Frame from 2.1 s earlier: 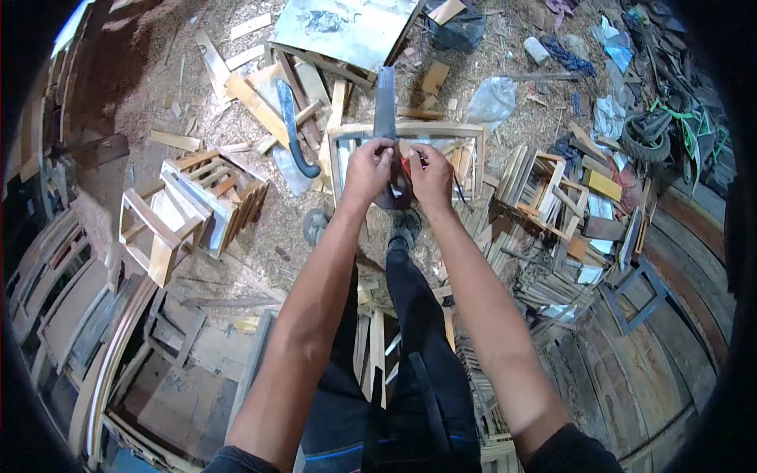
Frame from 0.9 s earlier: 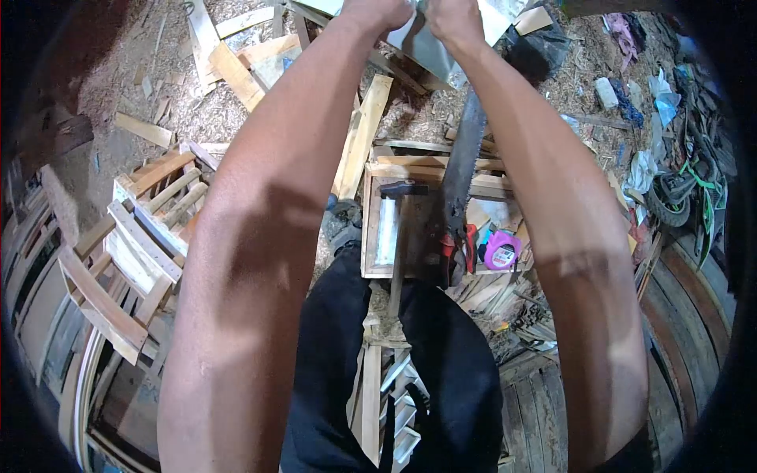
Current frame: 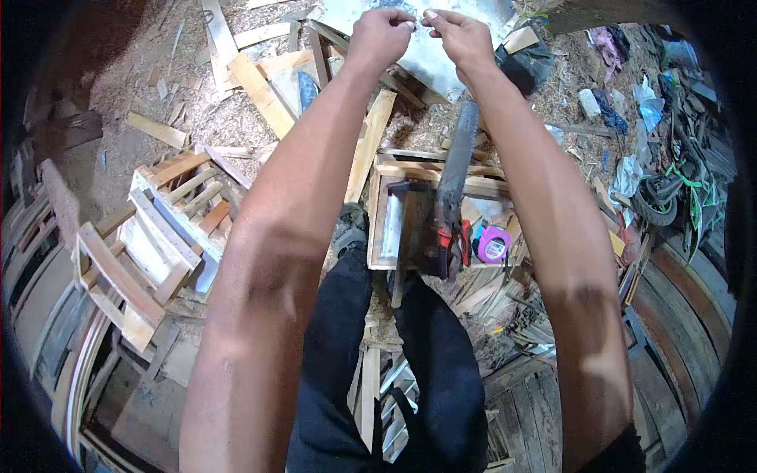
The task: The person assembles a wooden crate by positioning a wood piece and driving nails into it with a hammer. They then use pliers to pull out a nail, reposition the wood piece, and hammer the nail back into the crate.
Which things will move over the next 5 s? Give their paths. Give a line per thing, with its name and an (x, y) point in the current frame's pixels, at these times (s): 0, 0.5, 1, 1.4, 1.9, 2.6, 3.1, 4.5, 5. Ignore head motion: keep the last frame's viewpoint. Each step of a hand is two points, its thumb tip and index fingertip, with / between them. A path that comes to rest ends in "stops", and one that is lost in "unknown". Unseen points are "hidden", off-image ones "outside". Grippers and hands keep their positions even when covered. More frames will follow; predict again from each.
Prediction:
hammer with wooden handle: (407, 229) (407, 229) (410, 227) (300, 278) (254, 324) (181, 276) (192, 288) (201, 342) (191, 338)
small metal nail: (420, 21) (423, 63) (356, 204) (197, 351) (136, 325) (141, 314) stops
left hand: (411, 26)/(408, 19) (418, 71)/(420, 57) (350, 207)/(348, 197) (197, 356)/(192, 344) (137, 329)/(132, 323) (143, 320)/(140, 312) (144, 322)/(137, 313) (147, 321)/(142, 314) (150, 319)/(143, 315)
right hand: (423, 14)/(422, 14) (426, 63)/(427, 57) (398, 236)/(411, 232) (259, 327)/(271, 308) (240, 382)/(241, 367) (160, 330)/(163, 314) (175, 344)/(178, 328) (195, 405)/(179, 383) (192, 406)/(179, 385)

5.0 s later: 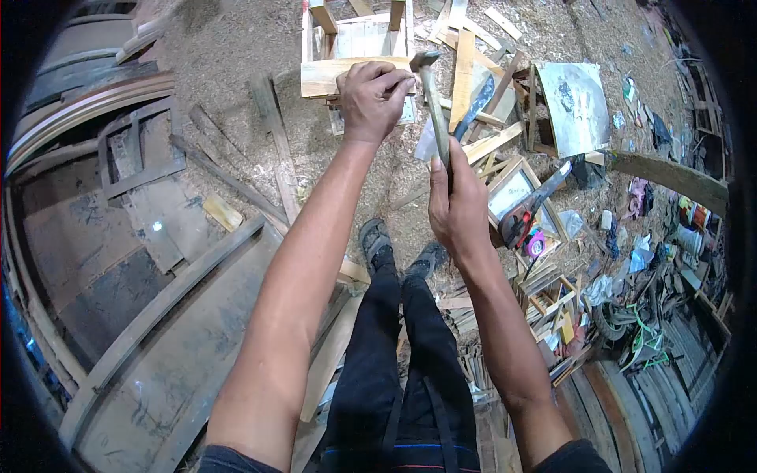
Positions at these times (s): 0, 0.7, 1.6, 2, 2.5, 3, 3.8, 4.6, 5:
hammer with wooden handle: (440, 127) (441, 129) (452, 142) (447, 147) (447, 139) (445, 124) (440, 126) (454, 128) (451, 134)
left hand: (410, 84)/(404, 76) (410, 85)/(405, 76) (398, 95)/(404, 64) (408, 94)/(412, 66) (412, 97)/(412, 62) (411, 95)/(411, 62) (416, 95)/(410, 64) (415, 93)/(396, 53) (416, 94)/(398, 52)
right hand: (437, 159)/(444, 136) (436, 164)/(442, 140) (448, 173)/(454, 155) (443, 172)/(450, 154) (441, 168)/(450, 146) (444, 163)/(452, 135) (442, 164)/(450, 134) (444, 171)/(458, 136) (450, 176)/(462, 142)

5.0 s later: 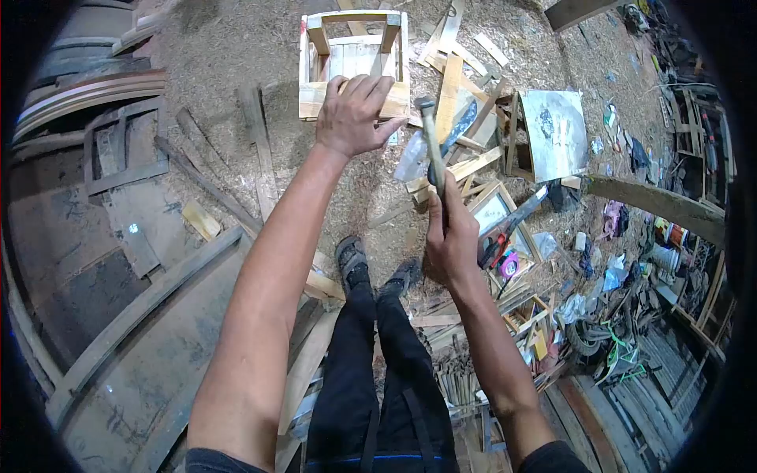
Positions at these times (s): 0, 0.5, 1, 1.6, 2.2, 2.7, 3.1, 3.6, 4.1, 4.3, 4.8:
hammer with wooden handle: (435, 161) (447, 155) (457, 170) (456, 155) (429, 107) (438, 105) (435, 109) (438, 103) stops
short pale wooden slat: (354, 99) (354, 99) (354, 99) (354, 99) (367, 96) (353, 97) (350, 87) (353, 80) stops
left hand: (404, 120)/(391, 78) (402, 118)/(388, 77) (400, 121)/(389, 79) (398, 122)/(388, 80) (385, 124)/(376, 77) (321, 83)/(308, 55) (289, 121)/(291, 101) (300, 115)/(294, 101) (304, 112)/(298, 103) (305, 113)/(298, 104) (307, 117)/(291, 102)
right hand: (432, 200)/(445, 169) (433, 195)/(449, 161) (438, 192)/(457, 163) (435, 193)/(448, 169) (402, 119)/(407, 108) (409, 108)/(411, 101) (411, 104)/(408, 87) (410, 101)/(409, 86) (410, 103)/(406, 90) (411, 101)/(407, 89) (412, 100)/(411, 86)

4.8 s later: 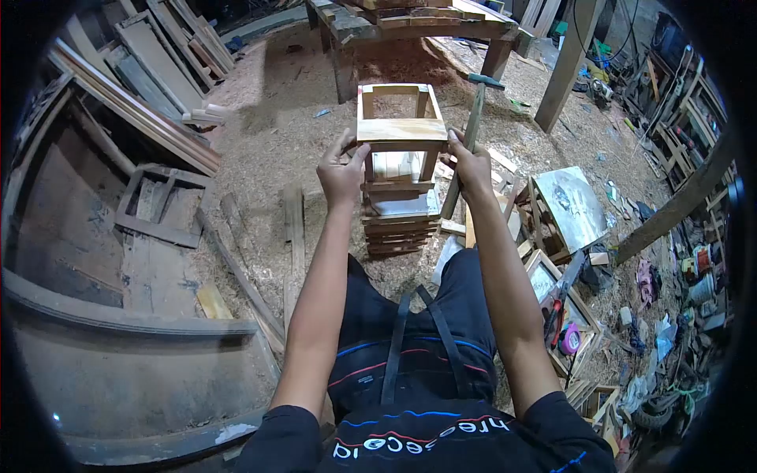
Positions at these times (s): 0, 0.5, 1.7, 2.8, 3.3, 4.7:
hammer with wooden handle: (470, 136) (511, 160) (535, 177) (573, 200) (570, 203) (542, 77)
small metal nail: hidden hidden hidden hidden (563, 204) (519, 74)
left hand: (366, 145)/(354, 131) (462, 168)/(462, 160) (437, 126)/(432, 123) (558, 200)/(562, 200) (556, 203)/(561, 204) (514, 68)/(513, 73)
right hand: (451, 133)/(448, 131) (492, 166)/(488, 168) (524, 174)/(515, 184) (568, 205)/(568, 210) (566, 206)/(565, 207) (525, 75)/(517, 80)

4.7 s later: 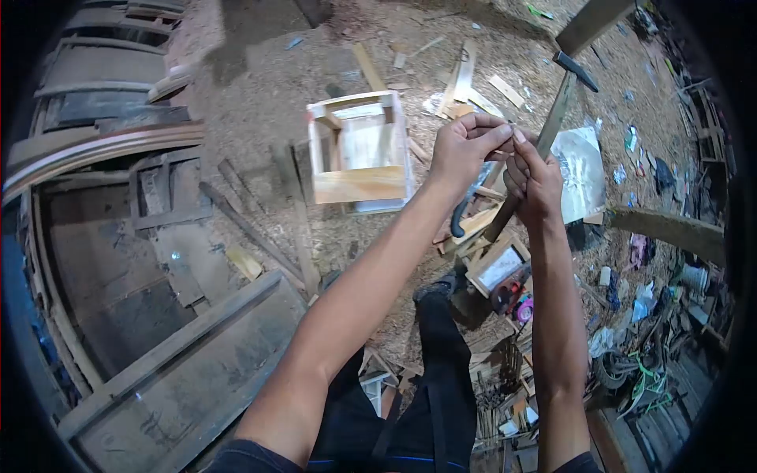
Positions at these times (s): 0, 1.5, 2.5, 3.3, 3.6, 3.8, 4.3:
hammer with wooden handle: (546, 140) (338, 181) (339, 184) (340, 184) (334, 186) (331, 207) (326, 262)
small metal nail: (512, 128) (317, 189) stops
left hand: (505, 127)/(504, 123) (312, 189)/(317, 185) stops
right hand: (520, 133)/(510, 129) (343, 200)/(337, 181) (344, 201)/(335, 184) (343, 201)/(335, 183) (333, 209)/(335, 185) (332, 224)/(338, 205) (344, 286)/(336, 266)

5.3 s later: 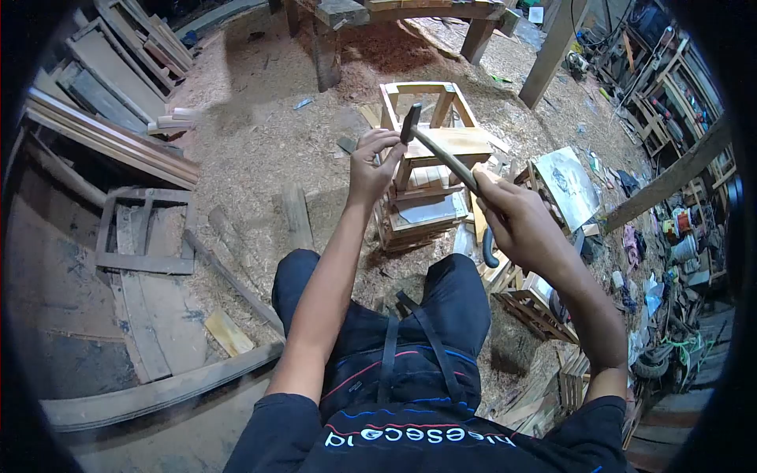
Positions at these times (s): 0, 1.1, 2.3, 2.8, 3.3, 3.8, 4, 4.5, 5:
hammer with wooden handle: (459, 169) (464, 165) (465, 155) (456, 156) (453, 165) (454, 165) (467, 146) (460, 166) (458, 170)
left hand: (405, 146)/(405, 144) (409, 159)/(403, 144) (412, 159)/(402, 144) (412, 158)/(402, 143) (411, 159)/(401, 143) (414, 158)/(388, 120) (416, 158)/(389, 121) (411, 159)/(404, 138) (411, 160)/(404, 139)

